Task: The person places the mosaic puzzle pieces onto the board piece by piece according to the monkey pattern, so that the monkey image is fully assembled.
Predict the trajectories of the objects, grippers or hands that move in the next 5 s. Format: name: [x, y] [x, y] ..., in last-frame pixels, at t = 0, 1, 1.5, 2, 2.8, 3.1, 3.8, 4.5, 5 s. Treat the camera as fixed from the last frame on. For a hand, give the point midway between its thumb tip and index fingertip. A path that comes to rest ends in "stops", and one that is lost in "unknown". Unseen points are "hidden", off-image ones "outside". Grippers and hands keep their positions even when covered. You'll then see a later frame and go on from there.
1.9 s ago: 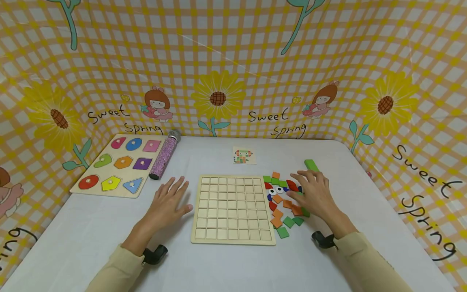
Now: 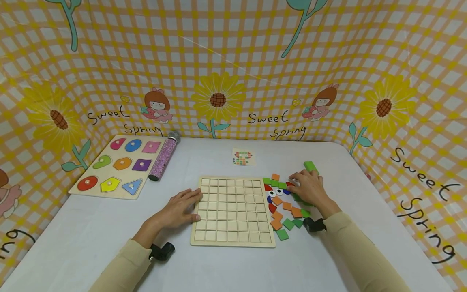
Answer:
red quarter-circle tile: [290, 184] [290, 183] [292, 182] [291, 181] [264, 178] [244, 182] [215, 187] stops
right hand: [300, 182] [302, 184] [306, 184] [306, 183] [278, 178] [259, 182] [231, 186] [229, 189] [229, 189]

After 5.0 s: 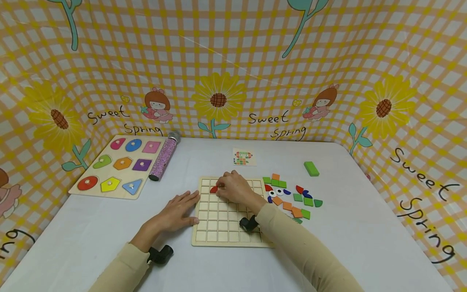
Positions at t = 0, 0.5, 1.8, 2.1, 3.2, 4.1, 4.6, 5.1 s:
light green square tile: [282, 185] [282, 185] [282, 185] [282, 185] [273, 182] [228, 188] [223, 190] [223, 189]
right hand: [229, 189] [240, 183] [298, 182] [297, 183] [285, 183] [244, 187] [238, 189] [237, 189]

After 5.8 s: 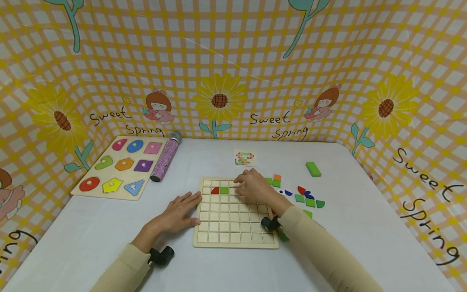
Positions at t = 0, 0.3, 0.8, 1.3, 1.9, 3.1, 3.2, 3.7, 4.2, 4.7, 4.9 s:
light green square tile: [269, 181] [269, 181] [269, 181] [268, 181] [270, 181] [234, 190] stops
right hand: [247, 186] [265, 181] [280, 179] [280, 180] [282, 181] [249, 189] [248, 189] [246, 190] [247, 190] [260, 184] [271, 183]

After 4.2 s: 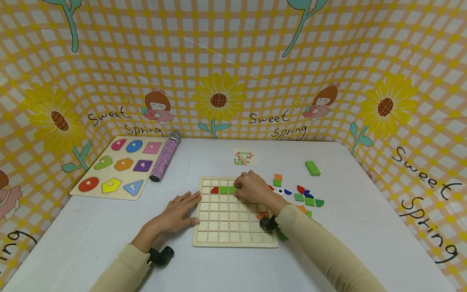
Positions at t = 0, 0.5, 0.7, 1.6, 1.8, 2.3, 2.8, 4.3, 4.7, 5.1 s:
light green square tile: [277, 183] [277, 183] [277, 183] [277, 183] [277, 183] [278, 183] [275, 183] [237, 181] stops
right hand: [246, 189] [259, 184] [270, 182] [285, 182] [286, 182] [290, 183] [287, 182] [250, 181] stops

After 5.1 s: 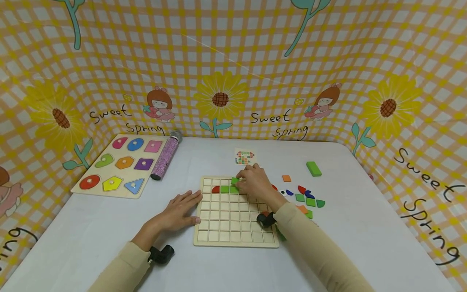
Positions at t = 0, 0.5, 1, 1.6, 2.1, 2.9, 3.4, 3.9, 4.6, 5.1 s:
light green square tile: [235, 181] [242, 186] stops
right hand: [249, 181] [255, 186] [255, 189] [256, 190] [268, 185] [303, 186] [309, 187] [314, 187] [317, 187] [312, 187]

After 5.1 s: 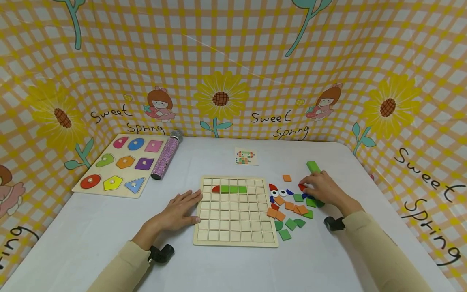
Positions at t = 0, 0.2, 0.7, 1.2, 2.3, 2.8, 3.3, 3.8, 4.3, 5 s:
red quarter-circle tile: [302, 187] [297, 186] [263, 184] [242, 178] [252, 184] [251, 188] stops
right hand: [312, 187] [307, 186] [274, 184] [254, 179] [263, 184] [262, 189] [262, 190] [262, 190] [264, 188] [295, 193]

